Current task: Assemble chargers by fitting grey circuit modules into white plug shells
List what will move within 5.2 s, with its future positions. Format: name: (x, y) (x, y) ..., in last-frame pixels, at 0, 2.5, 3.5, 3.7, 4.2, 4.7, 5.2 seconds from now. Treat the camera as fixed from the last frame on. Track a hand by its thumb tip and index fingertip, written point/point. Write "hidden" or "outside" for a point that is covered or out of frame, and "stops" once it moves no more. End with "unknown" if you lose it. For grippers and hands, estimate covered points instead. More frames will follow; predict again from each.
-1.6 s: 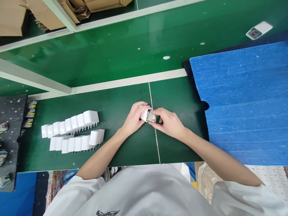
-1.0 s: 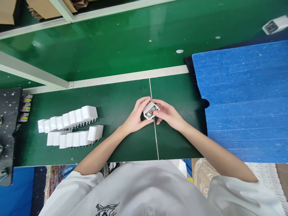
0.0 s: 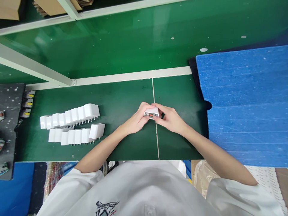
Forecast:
white plug shell: (151, 112) (221, 35) stops
white plug shell: (43, 122) (142, 116) (151, 101) (151, 102) (151, 99) (153, 102) (152, 100)
left hand: (149, 115)/(156, 109) (152, 121)/(151, 103) (158, 106)/(157, 92) stops
right hand: (152, 116)/(148, 107) outside (158, 106)/(158, 98) (158, 107)/(158, 97) (160, 105)/(167, 100) (162, 103)/(169, 99) (159, 106)/(162, 95)

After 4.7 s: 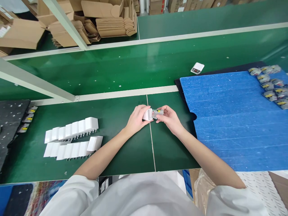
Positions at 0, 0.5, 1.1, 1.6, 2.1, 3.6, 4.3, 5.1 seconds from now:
grey circuit module: (157, 113) (156, 113) (156, 115) (157, 115) (157, 116) (155, 114) (155, 115) (151, 119)
left hand: (152, 118)/(150, 107) (152, 117)/(149, 106) (154, 121)/(153, 110) (155, 121)/(153, 110) (154, 122)/(153, 111) (155, 123)/(153, 109) (155, 124)/(154, 109) (154, 131)/(156, 110)
right hand: (155, 115)/(161, 112) (153, 117)/(155, 108) (152, 117)/(159, 115) (152, 116)/(158, 116) (153, 116)/(158, 117) (153, 116)/(155, 112) (153, 113)/(157, 114) (152, 118)/(151, 109)

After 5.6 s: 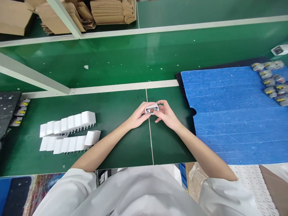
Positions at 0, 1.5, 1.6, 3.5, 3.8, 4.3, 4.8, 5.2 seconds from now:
white plug shell: (152, 108) (132, 78) (139, 69) (251, 50) stops
white plug shell: (43, 130) (43, 130) hidden (144, 111) (146, 108) stops
grey circuit module: hidden hidden hidden outside (177, 99) (154, 106) (152, 107) (151, 109)
left hand: (151, 113)/(155, 104) (82, 113)/(79, 121) (63, 116)/(60, 125) (148, 116)/(150, 108) (147, 110)/(149, 100) (143, 110)/(145, 99) (144, 110)/(145, 99) (147, 110)/(145, 101)
right hand: (151, 112)/(155, 105) (134, 81)/(138, 72) (138, 72)/(142, 64) (221, 90)/(219, 91) (184, 95)/(183, 96) (153, 106)/(157, 106) (153, 106)/(156, 109) (151, 108)/(157, 111)

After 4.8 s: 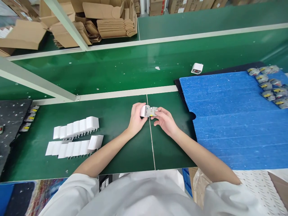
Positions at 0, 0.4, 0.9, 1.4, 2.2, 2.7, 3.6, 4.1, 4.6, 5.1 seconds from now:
white plug shell: (144, 111) (145, 112) (146, 114) (147, 114) (149, 114) (150, 112) (150, 115) (150, 116) (143, 116) (119, 115)
grey circuit module: (152, 112) (152, 114) (152, 114) (153, 114) (151, 114) (150, 113) (150, 118) (151, 118) (145, 118) (124, 116)
left hand: (145, 115)/(146, 104) (148, 115)/(146, 106) (149, 115)/(148, 107) (148, 116)/(148, 108) (152, 117)/(151, 107) (148, 115)/(152, 108) (145, 118)/(153, 112) (146, 119)/(153, 112) (144, 119)/(149, 110) (123, 117)/(127, 109)
right hand: (153, 111)/(157, 113) (152, 112)/(158, 116) (151, 112)/(158, 116) (152, 111)/(158, 117) (150, 112)/(155, 114) (150, 115)/(153, 108) (153, 120)/(152, 113) (153, 120)/(153, 114) (144, 121)/(144, 114) (122, 117)/(123, 112)

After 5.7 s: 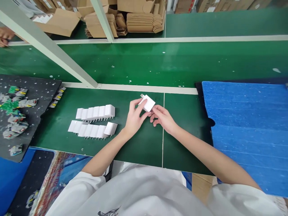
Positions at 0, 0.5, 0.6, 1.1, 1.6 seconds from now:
white plug shell: (147, 103) (147, 103) (143, 102) (153, 110) (153, 111)
grey circuit module: (150, 109) (158, 109) (161, 109) (160, 113) (158, 115)
left hand: (148, 111)/(147, 99) (150, 111)/(145, 102) (146, 108)/(142, 100) (155, 116)/(153, 107) (157, 123)/(157, 111)
right hand: (150, 106)/(151, 111) (160, 107)/(161, 112) (163, 106)/(166, 112) (161, 110)/(164, 114) (161, 110)/(158, 112)

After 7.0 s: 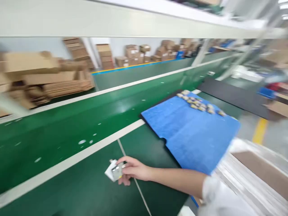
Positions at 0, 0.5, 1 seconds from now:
grey circuit module: (118, 172) (117, 165) (160, 143)
right hand: (123, 172)/(115, 165) (118, 165)/(114, 159) (159, 144)/(157, 138)

